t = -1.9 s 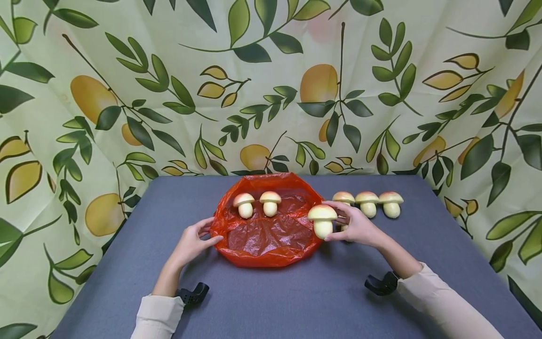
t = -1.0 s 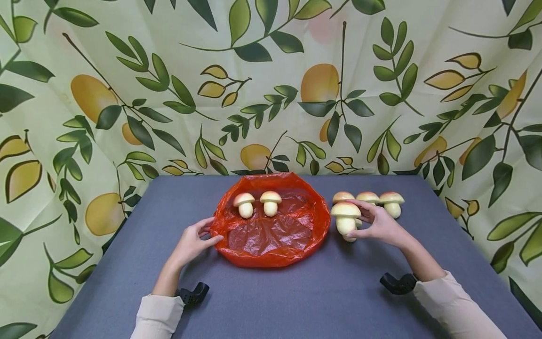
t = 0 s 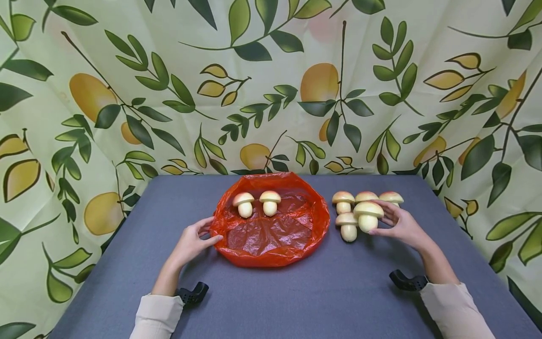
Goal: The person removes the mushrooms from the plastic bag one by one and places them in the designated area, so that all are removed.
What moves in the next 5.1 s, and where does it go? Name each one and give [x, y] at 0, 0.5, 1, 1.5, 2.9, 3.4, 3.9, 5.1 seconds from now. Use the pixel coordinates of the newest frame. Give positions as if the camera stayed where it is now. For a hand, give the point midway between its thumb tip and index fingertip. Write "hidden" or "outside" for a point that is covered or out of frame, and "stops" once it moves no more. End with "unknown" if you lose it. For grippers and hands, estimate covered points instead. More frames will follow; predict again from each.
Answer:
toy mushroom with reddish cap: [368, 216] [379, 225] stops
right hand: [378, 218] [389, 227] [388, 230] [387, 230] [388, 225] [386, 216] [354, 220] [304, 224]

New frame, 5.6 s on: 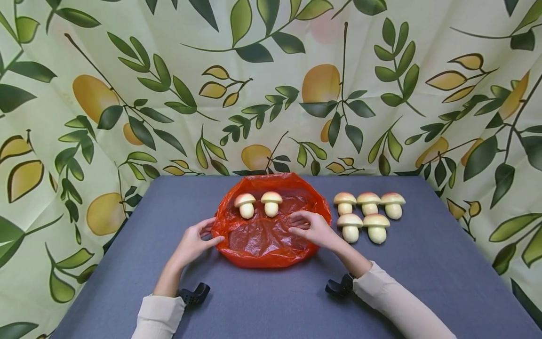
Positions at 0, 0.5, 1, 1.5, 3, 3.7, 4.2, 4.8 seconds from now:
right hand: [292, 226] [283, 222] [280, 218] [278, 213] [275, 211] [275, 211] [276, 211] [280, 214]

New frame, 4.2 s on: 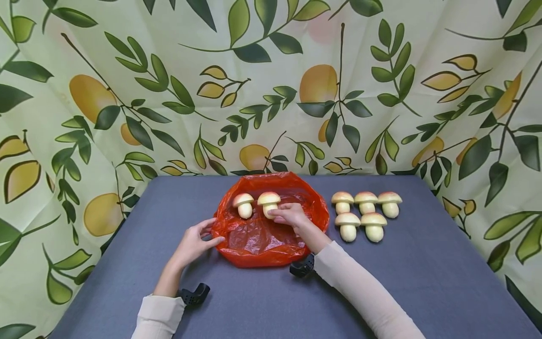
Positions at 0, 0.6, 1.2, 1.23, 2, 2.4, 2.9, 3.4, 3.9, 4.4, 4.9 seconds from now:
toy mushroom with reddish cap: [269, 203] [273, 207] [277, 209] [277, 209] [291, 210] [299, 212] [311, 213] [325, 217] [340, 216] [355, 218] [380, 216]
right hand: [275, 210] [278, 213] [284, 216] [284, 216] [297, 220] [308, 221] [319, 222] [334, 225] [349, 225] [367, 228] [390, 226]

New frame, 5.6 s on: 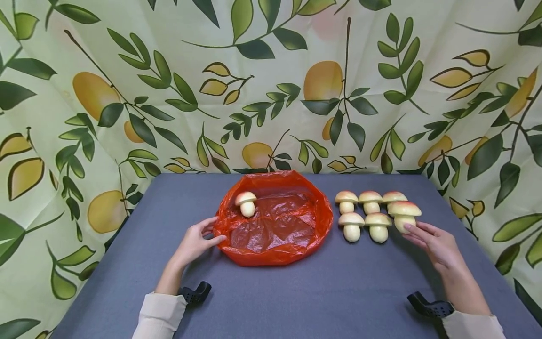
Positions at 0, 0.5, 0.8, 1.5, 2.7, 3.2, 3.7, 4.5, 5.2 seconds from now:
right hand: [415, 227] [419, 230] [417, 233] [414, 235] [410, 235] [417, 234] [413, 229] [372, 229] [339, 232]

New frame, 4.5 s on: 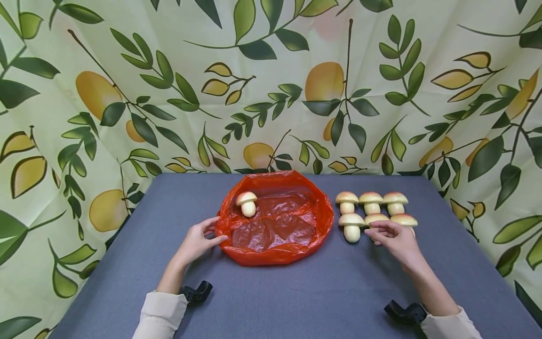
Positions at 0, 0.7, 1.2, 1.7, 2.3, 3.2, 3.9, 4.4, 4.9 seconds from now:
right hand: [373, 230] [340, 232] [322, 232] [309, 229] [292, 233] [270, 230] [257, 221] [254, 217] [254, 210]

